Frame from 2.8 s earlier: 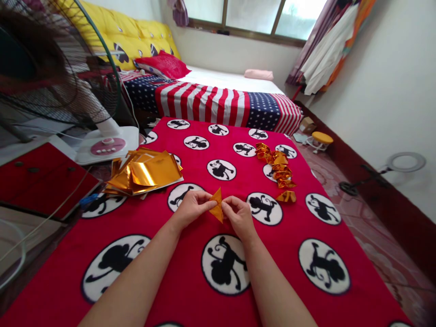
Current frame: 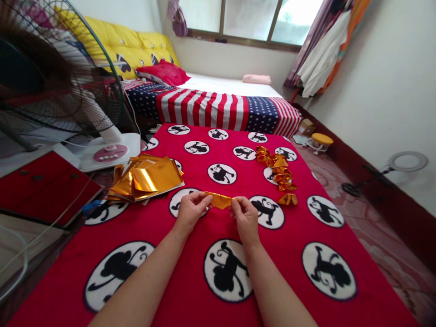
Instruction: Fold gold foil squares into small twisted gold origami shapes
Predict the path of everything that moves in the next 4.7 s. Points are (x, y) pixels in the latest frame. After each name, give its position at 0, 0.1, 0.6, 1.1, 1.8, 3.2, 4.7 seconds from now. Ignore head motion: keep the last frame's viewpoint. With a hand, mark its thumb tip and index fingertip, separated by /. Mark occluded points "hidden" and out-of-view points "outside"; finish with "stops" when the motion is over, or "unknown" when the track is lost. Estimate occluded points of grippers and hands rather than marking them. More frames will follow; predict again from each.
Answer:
folded gold foil piece: (220, 201) (220, 202) (219, 202) (219, 215) (215, 223) (216, 222) (222, 200)
left hand: (214, 197)/(212, 200) (215, 198)/(213, 200) (217, 199)/(213, 199) (219, 200)/(222, 203) (217, 208)/(217, 215) (217, 206)/(217, 210) (222, 204)/(227, 200)
right hand: (232, 200)/(231, 204) (229, 202)/(231, 202) (227, 203)/(230, 202) (226, 205)/(226, 208) (220, 212)/(219, 216) (221, 210)/(220, 215) (227, 209)/(223, 207)

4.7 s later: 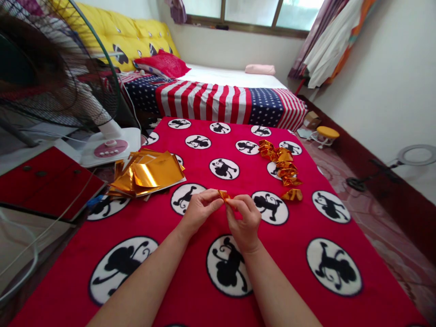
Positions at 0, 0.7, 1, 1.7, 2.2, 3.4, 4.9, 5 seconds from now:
folded gold foil piece: (224, 196) (221, 193) (220, 192) (221, 198) (221, 198) (215, 209) (217, 216) (216, 216)
left hand: (225, 200)/(229, 195) (221, 196)/(226, 192) (223, 200)/(227, 192) (221, 205)/(227, 191) (221, 198)/(225, 193) (221, 198)/(221, 202) (226, 204)/(223, 211) (226, 205)/(223, 211)
right hand: (230, 205)/(226, 203) (228, 204)/(223, 195) (223, 205)/(222, 196) (229, 201)/(225, 196) (219, 207)/(221, 195) (233, 201)/(225, 199) (226, 203)/(224, 202) (226, 203)/(224, 202)

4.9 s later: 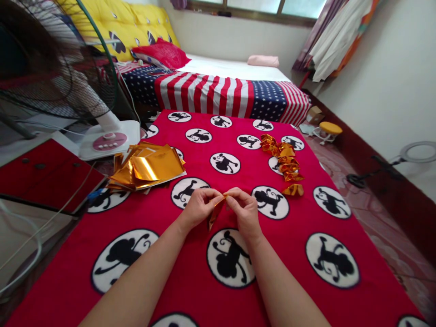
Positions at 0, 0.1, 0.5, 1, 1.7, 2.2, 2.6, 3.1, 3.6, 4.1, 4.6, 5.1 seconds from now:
left hand: (227, 198)/(224, 205) (227, 199)/(224, 205) (228, 200)/(224, 206) (227, 199)/(228, 204) (226, 198)/(225, 207) (226, 200)/(227, 204) (226, 200)/(226, 202) (223, 194)/(225, 193) (224, 195)/(222, 194) (222, 194)/(222, 197) (215, 191)/(215, 195) (219, 191)/(220, 188)
right hand: (227, 197)/(225, 196) (227, 197)/(225, 196) (225, 198)/(225, 198) (227, 197)/(226, 198) (229, 197)/(229, 200) (229, 197)/(227, 200) (229, 196)/(227, 198) (226, 197)/(225, 200) (226, 197)/(227, 204) (224, 200)/(225, 207) (218, 201)/(214, 204) (224, 201)/(226, 203)

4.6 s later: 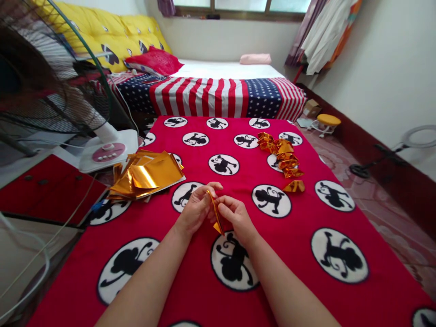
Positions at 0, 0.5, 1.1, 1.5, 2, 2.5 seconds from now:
folded gold foil piece: (216, 213) (223, 210) (223, 204) (221, 192) (222, 190) (225, 193)
left hand: (213, 194)/(214, 198) (217, 195)/(219, 191) (217, 189)/(213, 192) (211, 186)/(206, 189) (212, 186)/(207, 188) (220, 192)/(215, 192)
right hand: (218, 205)/(214, 207) (223, 204)/(226, 205) (224, 201)/(226, 200) (233, 192)/(235, 187) (233, 192)/(233, 191) (235, 192)/(234, 191)

